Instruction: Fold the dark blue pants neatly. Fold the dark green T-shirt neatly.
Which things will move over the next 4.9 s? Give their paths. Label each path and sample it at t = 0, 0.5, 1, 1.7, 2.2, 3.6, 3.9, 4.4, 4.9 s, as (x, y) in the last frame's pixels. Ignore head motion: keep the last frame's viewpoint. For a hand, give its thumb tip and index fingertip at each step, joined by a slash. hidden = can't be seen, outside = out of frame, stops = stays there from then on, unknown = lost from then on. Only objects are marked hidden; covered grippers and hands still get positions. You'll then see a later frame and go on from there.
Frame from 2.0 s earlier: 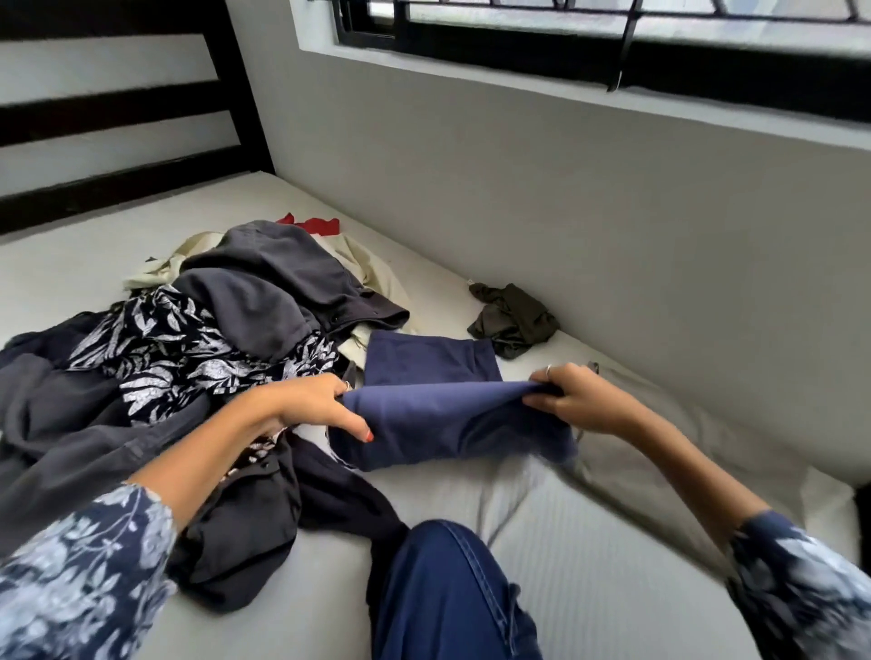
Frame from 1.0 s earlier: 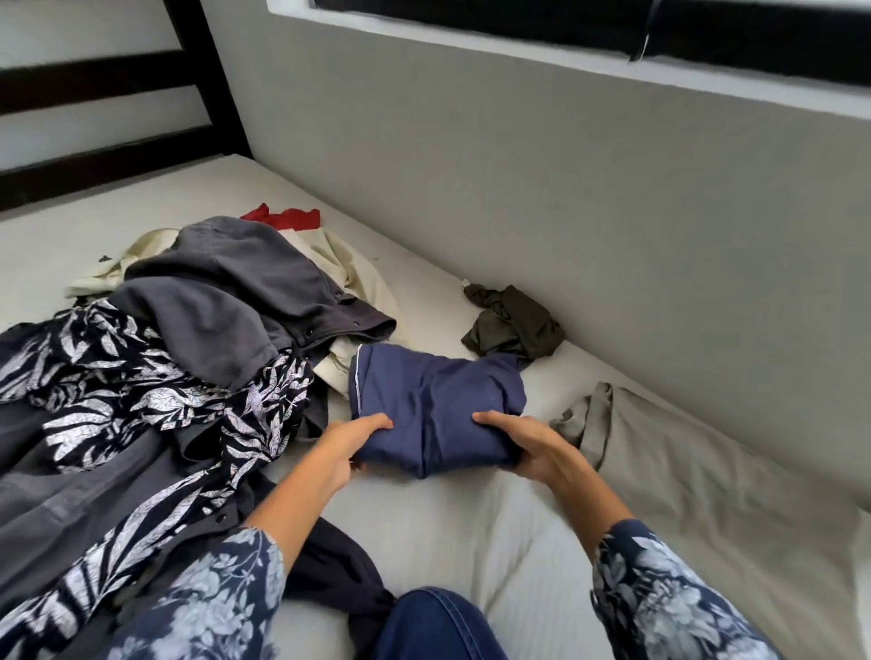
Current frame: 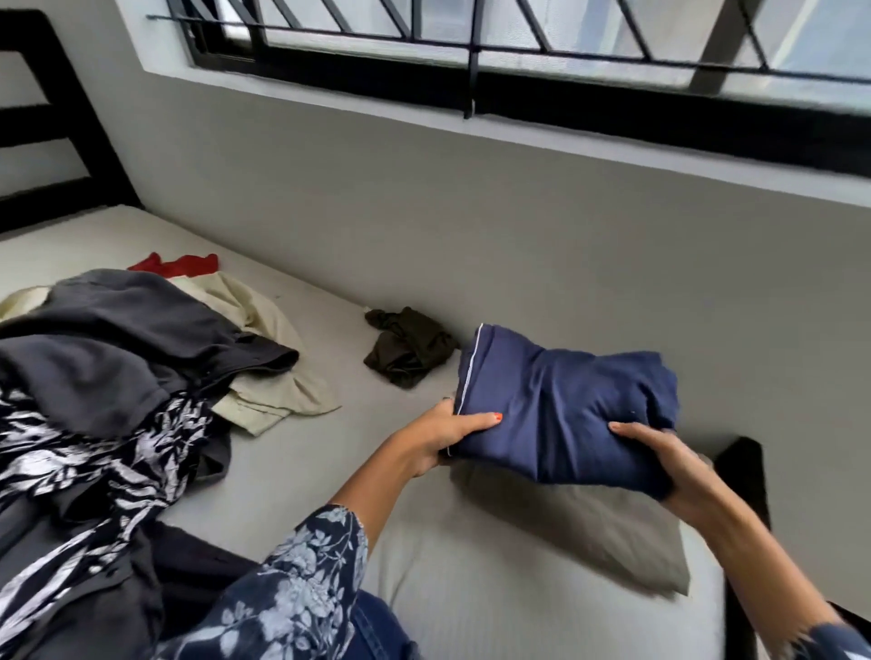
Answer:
dark blue pants: (565, 411) (556, 447) (551, 433) stops
dark green T-shirt: (410, 344) (410, 344) (410, 344) (410, 344) (405, 339) (334, 485) (332, 500) (317, 405) (224, 267)
left hand: (500, 420)/(486, 403) (470, 462)/(458, 434) (407, 452)/(390, 431) (295, 441)/(274, 403) (302, 453)/(283, 408) (314, 428)/(292, 438) (343, 419)/(353, 413) (273, 349)/(254, 318) (44, 89)/(78, 127)
right hand: (603, 427)/(602, 419) (613, 483)/(647, 477) (537, 412)/(524, 376) (391, 397)/(398, 369) (410, 365)/(410, 355) (370, 389)/(380, 399) (315, 404)/(324, 418) (254, 282)/(259, 284) outside

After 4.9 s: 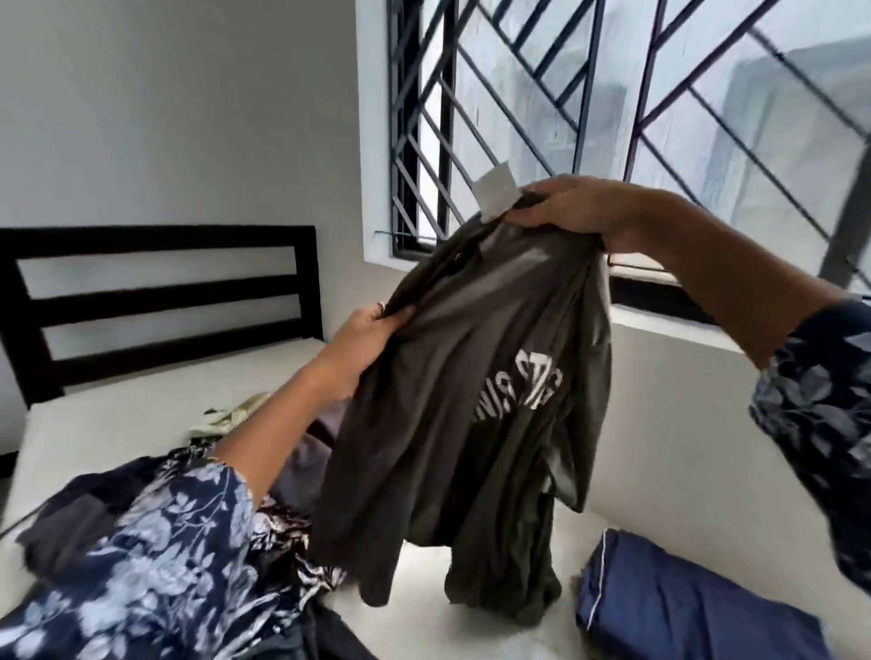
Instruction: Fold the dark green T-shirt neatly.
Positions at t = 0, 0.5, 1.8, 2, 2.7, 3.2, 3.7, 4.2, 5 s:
dark green T-shirt: (470, 401) (445, 415) (491, 394) (508, 415) (476, 434) (445, 412) (469, 389) (478, 409) (503, 395)
left hand: (415, 307)/(420, 323) (423, 254)/(378, 184) (328, 156)/(330, 144) (293, 172)/(338, 189) (503, 264)/(511, 265) (458, 185)/(448, 182) (429, 191)/(426, 200) (313, 158)/(307, 165) (241, 205)/(249, 201)
right hand: (500, 221)/(495, 230) (540, 255)/(603, 261) (698, 178)/(708, 197) (690, 214)/(704, 231) (517, 199)/(507, 204) (497, 206)/(500, 182) (574, 226)/(556, 230) (690, 200)/(661, 185) (805, 167)/(764, 142)

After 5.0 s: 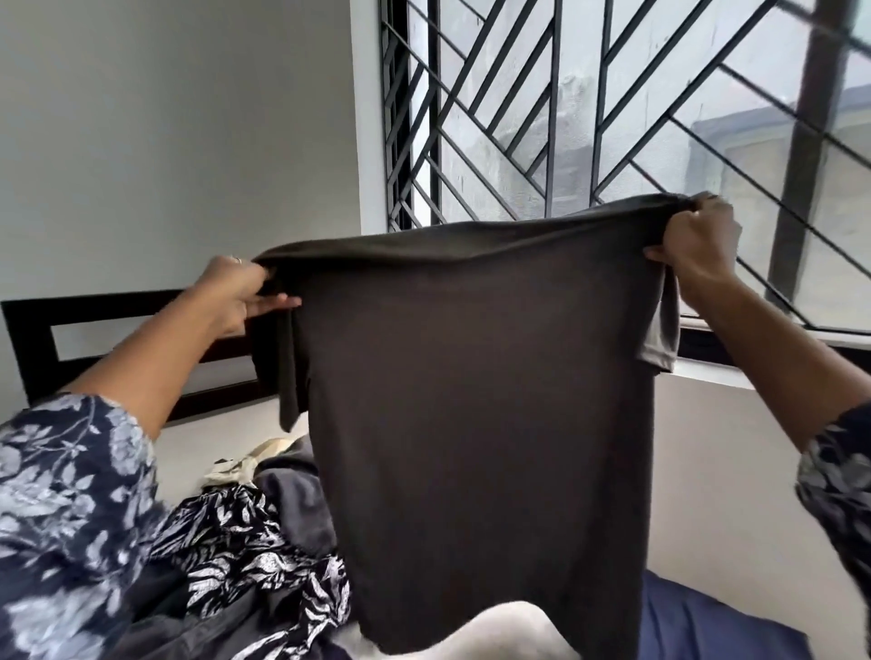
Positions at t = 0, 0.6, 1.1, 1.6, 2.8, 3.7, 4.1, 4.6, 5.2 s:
dark green T-shirt: (483, 422) (477, 373) (455, 487) (447, 579) (404, 608) (401, 592) (409, 593) (426, 602) (472, 614)
left hand: (266, 277)/(272, 273) (243, 159)/(224, 174) (317, 327)/(305, 338) (348, 438)/(343, 438) (327, 614)/(308, 616) (308, 581)/(298, 600) (347, 577)/(351, 585) outside outside
right hand: (692, 232)/(666, 213) (730, 128)/(717, 142) (593, 322)/(591, 336) (551, 468)/(545, 467) (313, 531)/(305, 518) (346, 479)/(346, 467) (351, 482)/(361, 465) (412, 456)/(410, 454) (452, 552)/(453, 541)

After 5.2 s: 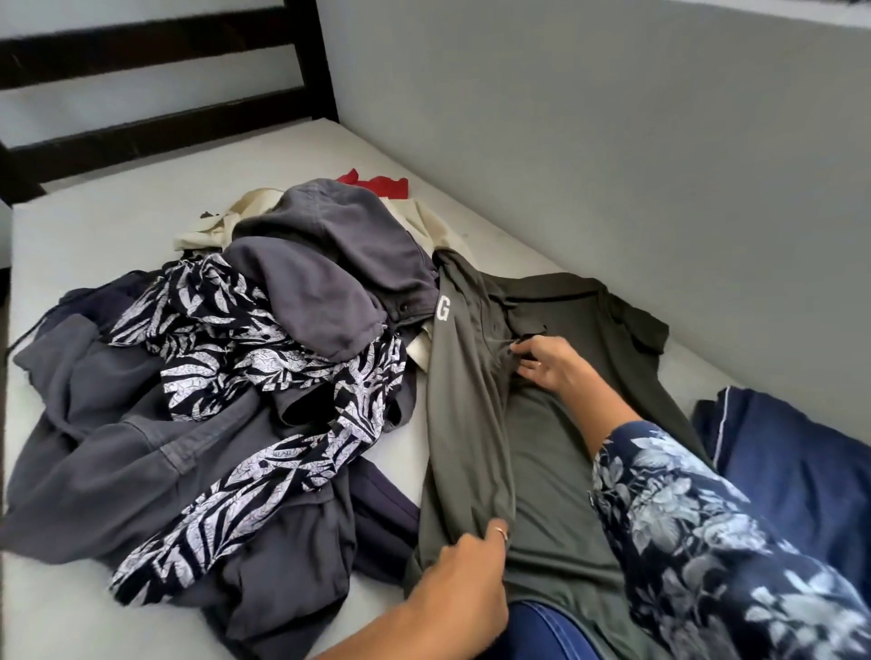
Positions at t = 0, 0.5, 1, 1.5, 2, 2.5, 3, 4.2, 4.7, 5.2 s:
dark green T-shirt: (538, 442) (543, 444) (544, 449) (571, 473) (568, 461) (578, 496) (585, 494) (578, 463) (504, 461) (504, 450)
left hand: (487, 570)/(502, 520) (526, 582)/(528, 548) (524, 551)/(516, 562) (585, 622)/(577, 599) (458, 558)/(415, 514) (483, 573)/(436, 542) (564, 484)/(537, 452) (617, 299)/(590, 291) (447, 270)/(432, 282) (453, 269)/(459, 253)
right hand: (510, 356)/(511, 341) (522, 363)/(518, 338) (552, 424)/(552, 418) (570, 596)/(546, 569) (558, 654)/(563, 565) (579, 644)/outside (683, 605)/(711, 587) (658, 619)/(647, 599) (616, 648)/outside (518, 643)/(523, 647)

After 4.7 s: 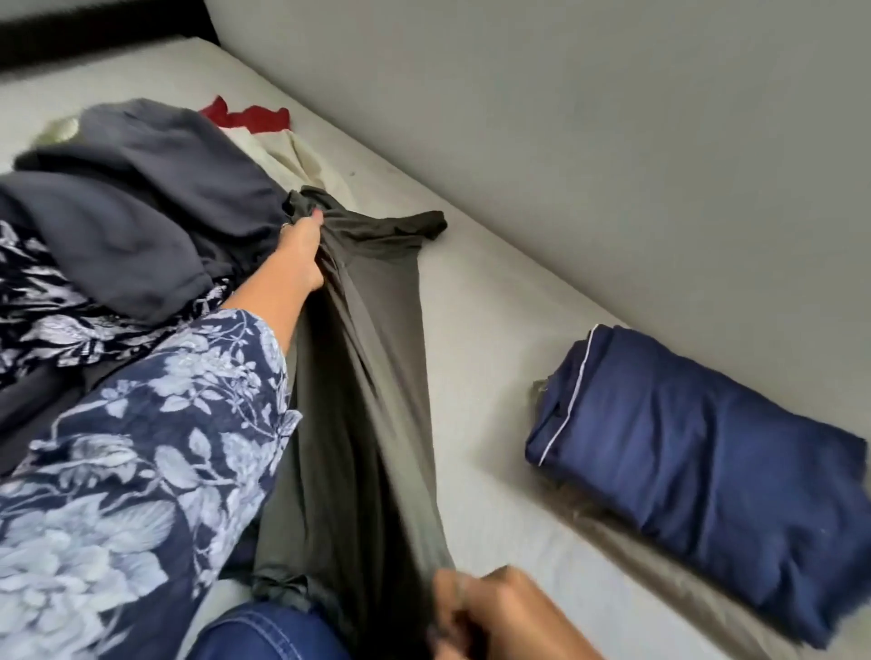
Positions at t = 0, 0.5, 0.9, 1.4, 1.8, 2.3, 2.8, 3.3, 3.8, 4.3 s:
dark green T-shirt: (367, 422) (364, 410) (365, 421) (357, 435) (359, 444) (353, 470) (378, 520) (438, 647) (411, 446) (404, 409)
left hand: (318, 213)/(310, 229) (307, 208)/(315, 189) (293, 282)/(305, 265) (261, 534)/(251, 538) (301, 557)/(260, 539) (290, 590)/(272, 568) (323, 651)/(301, 578) outside (342, 396)/(319, 386) (385, 545)/(388, 478)
right hand: (413, 622)/(449, 634) (350, 616)/(358, 618) (347, 576)/(352, 596) (351, 563)/(344, 587) (327, 598)/(328, 605) (411, 612)/(430, 637) (465, 632)/(461, 586) outside (506, 390)/(499, 384) (472, 530)/(452, 474)

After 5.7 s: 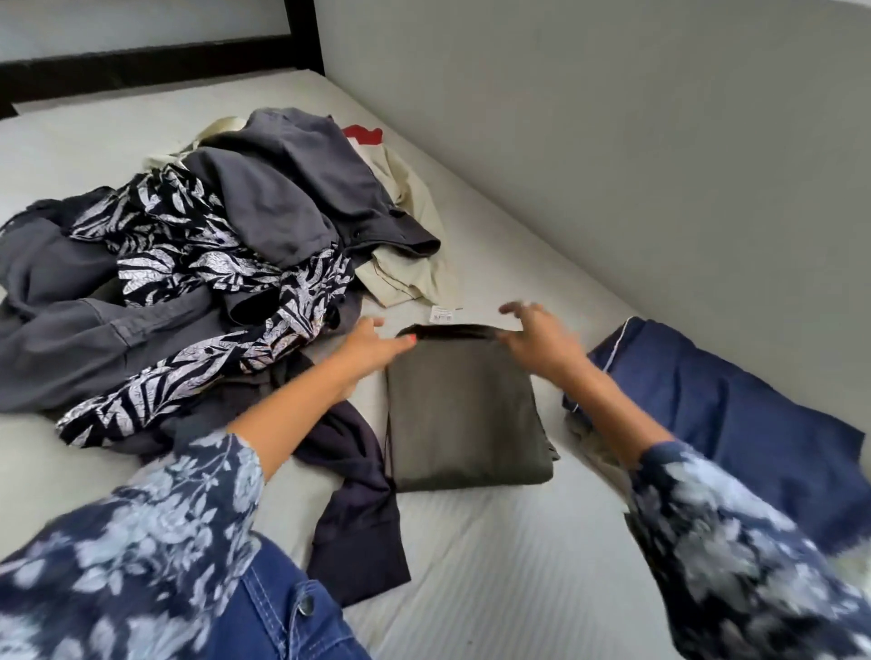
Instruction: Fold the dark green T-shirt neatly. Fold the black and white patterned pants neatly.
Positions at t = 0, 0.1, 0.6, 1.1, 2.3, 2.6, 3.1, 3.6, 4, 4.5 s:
dark green T-shirt: (465, 406) (461, 408) (464, 388) (531, 385) (631, 576) (661, 510) stops
black and white patterned pants: (211, 269) (211, 269) (211, 269) (211, 269) (211, 269) (211, 269) (216, 271) (223, 274) (252, 319) (221, 415)
left hand: (416, 335)/(387, 324) (424, 367)/(392, 356) (418, 383)/(414, 393) (387, 328)/(404, 357) (460, 471)/(445, 457) (303, 436)/(299, 424) (233, 375)/(215, 337) (287, 342)/(286, 358) (338, 540)/(324, 546) (148, 330)/(196, 342)
right hand: (499, 332)/(501, 314) (465, 392)/(473, 365) (470, 428)/(448, 395) (626, 394)/(609, 377) (633, 582)/(696, 516) (473, 498)/(460, 425) (331, 352)/(332, 324) (334, 283)/(331, 305) (256, 351)/(250, 349) (246, 613)/outside

